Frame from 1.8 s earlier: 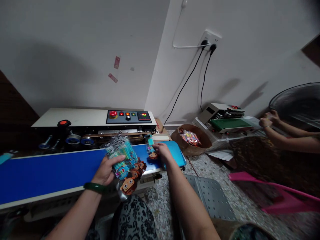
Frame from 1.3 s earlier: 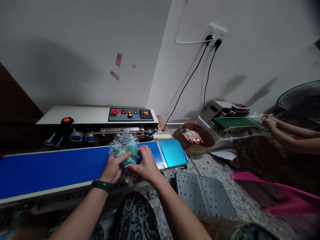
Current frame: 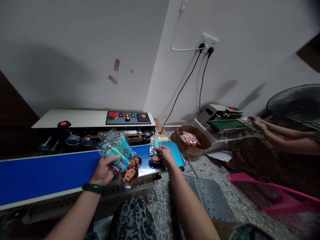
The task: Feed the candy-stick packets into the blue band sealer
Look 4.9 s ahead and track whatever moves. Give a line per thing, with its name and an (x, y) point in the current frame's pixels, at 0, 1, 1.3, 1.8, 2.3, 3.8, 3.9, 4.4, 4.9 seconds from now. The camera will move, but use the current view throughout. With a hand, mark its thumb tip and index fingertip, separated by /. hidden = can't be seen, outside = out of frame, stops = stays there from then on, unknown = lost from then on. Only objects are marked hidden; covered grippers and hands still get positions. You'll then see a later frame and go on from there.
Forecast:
teal candy-stick packet with brown-haired figure: (155, 151) (82, 158) (82, 158) hidden hidden hidden hidden hidden hidden
teal candy-stick packet with brown-haired figure: hidden (140, 155) (145, 151) (140, 159) hidden (35, 168) (35, 168) hidden hidden
teal candy-stick packet with brown-haired figure: hidden hidden hidden hidden hidden (160, 150) (158, 150) (139, 153) (139, 153)
teal candy-stick packet with brown-haired figure: hidden hidden hidden hidden hidden (166, 149) (164, 148) (152, 153) (143, 152)
left hand: (120, 156)/(119, 153) (132, 157)/(129, 147) (131, 155)/(127, 147) (133, 156)/(129, 150) (125, 152)/(120, 147) (123, 153)/(120, 149) stops
right hand: (154, 147)/(158, 148) (141, 152)/(143, 153) (145, 149)/(145, 150) (145, 152)/(141, 152) unknown

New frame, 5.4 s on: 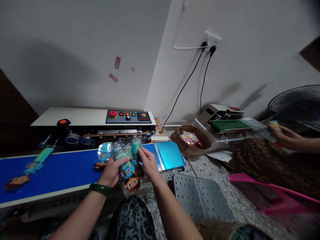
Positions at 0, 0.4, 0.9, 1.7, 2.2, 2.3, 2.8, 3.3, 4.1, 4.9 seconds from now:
bunch of teal candy-stick packets with brown-haired figure: (126, 167) (123, 160) (122, 161) (126, 167) (128, 166) (129, 167) (127, 168) (124, 164) (127, 163) (127, 165)
teal candy-stick packet with brown-haired figure: (136, 155) (150, 151) (145, 151) (12, 163) (12, 163) (12, 163) hidden hidden hidden hidden
teal candy-stick packet with brown-haired figure: hidden hidden hidden (156, 151) (128, 154) (121, 155) (78, 159) (78, 159) hidden hidden
teal candy-stick packet with brown-haired figure: hidden hidden hidden hidden hidden hidden (154, 152) (121, 156) (28, 167) hidden
teal candy-stick packet with brown-haired figure: hidden hidden hidden hidden hidden hidden hidden (133, 164) (151, 150) (82, 159)
left hand: (131, 157)/(129, 149) (125, 153)/(122, 148) (123, 153)/(121, 149) (128, 156)/(126, 152) (131, 157)/(129, 150) (132, 158)/(131, 151) (129, 155)/(126, 151) (129, 155)/(129, 151) (128, 153)/(126, 150) (130, 153)/(126, 149)
right hand: (138, 150)/(134, 149) (157, 144)/(153, 145) (150, 143)/(153, 143) (155, 147)/(158, 147) (139, 155)/(138, 148) (136, 159)/(135, 154) (153, 147)/(156, 148) (137, 157)/(134, 155) (152, 144)/(153, 145) (155, 148)/(156, 146)

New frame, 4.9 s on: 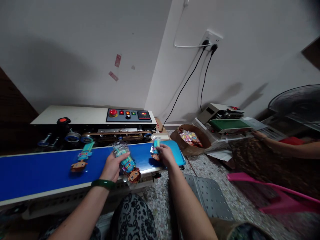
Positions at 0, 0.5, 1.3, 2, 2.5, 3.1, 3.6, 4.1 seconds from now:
bunch of teal candy-stick packets with brown-haired figure: (127, 163) (129, 165) (129, 164) (128, 163) (130, 162) (130, 164) (130, 168) (134, 168)
teal candy-stick packet with brown-haired figure: (156, 151) (122, 154) (38, 163) hidden hidden hidden hidden hidden
teal candy-stick packet with brown-haired figure: hidden (136, 158) (117, 158) (99, 157) (99, 157) hidden hidden hidden
teal candy-stick packet with brown-haired figure: hidden hidden hidden (153, 155) (141, 152) (141, 152) (141, 152) hidden
teal candy-stick packet with brown-haired figure: hidden hidden hidden hidden hidden (156, 153) (139, 153) (139, 153)
left hand: (130, 152)/(126, 148) (133, 154)/(130, 149) (131, 153)/(128, 150) (131, 152)/(128, 149) (133, 152)/(130, 149) (135, 152)/(134, 150) (130, 148)/(132, 152) (136, 153)/(136, 152)
right hand: (155, 147)/(157, 145) (137, 158)/(136, 155) unknown

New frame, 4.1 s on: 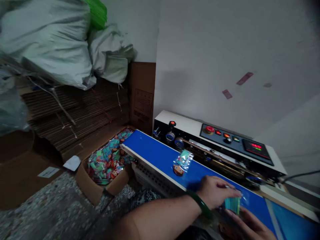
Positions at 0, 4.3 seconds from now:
left hand: (246, 194)/(238, 189) (127, 142)/(125, 137)

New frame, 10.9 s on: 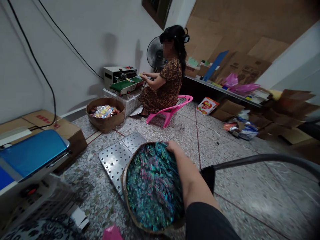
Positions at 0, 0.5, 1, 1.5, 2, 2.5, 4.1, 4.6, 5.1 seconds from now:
bunch of candy-stick packets with red-haired figure: (162, 148) (156, 134) outside outside outside outside outside outside outside
right hand: (167, 149)/(166, 146) (159, 133)/(158, 130) outside outside outside outside outside outside outside

